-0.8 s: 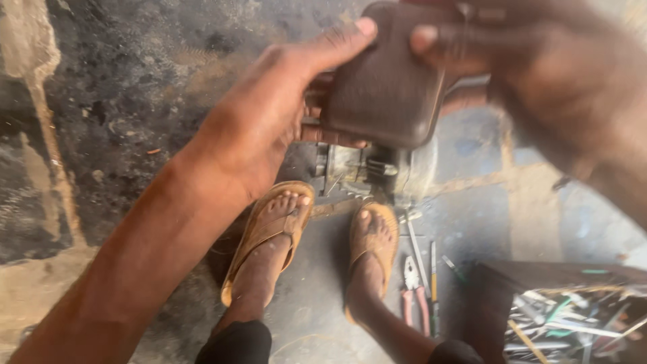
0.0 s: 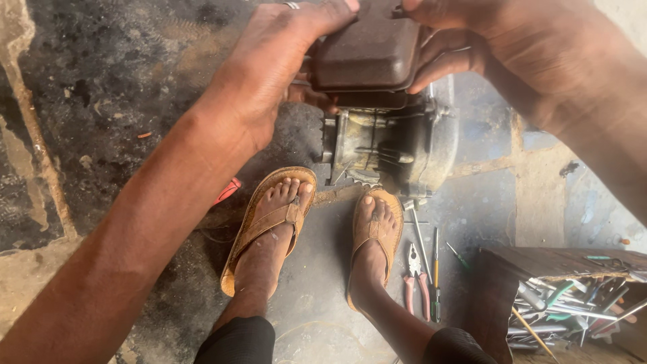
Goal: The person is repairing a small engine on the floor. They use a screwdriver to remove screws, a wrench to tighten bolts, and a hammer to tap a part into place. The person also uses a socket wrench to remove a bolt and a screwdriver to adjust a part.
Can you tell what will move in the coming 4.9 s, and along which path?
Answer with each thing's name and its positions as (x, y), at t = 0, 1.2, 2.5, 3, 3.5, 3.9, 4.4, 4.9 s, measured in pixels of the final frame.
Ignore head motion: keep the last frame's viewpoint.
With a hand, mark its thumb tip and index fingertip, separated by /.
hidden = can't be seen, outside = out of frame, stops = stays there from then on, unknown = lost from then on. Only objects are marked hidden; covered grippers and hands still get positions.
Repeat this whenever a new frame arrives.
dark brown engine valve cover: (368, 42) (382, 64) (372, 72) (376, 76) (375, 78) (377, 77) (378, 79) (375, 83)
left hand: (345, 10)/(357, 24) (369, 22)/(349, 7) (394, 140)/(368, 13) (395, 142)/(368, 16) (394, 142)/(367, 19) stops
right hand: (415, 10)/(410, 2) (415, 36)/(427, 40) (402, 62)/(424, 53) (400, 67)/(410, 48) (423, 61)/(407, 56) (412, 62)/(398, 57) (402, 63)/(426, 55) (396, 66)/(423, 57)

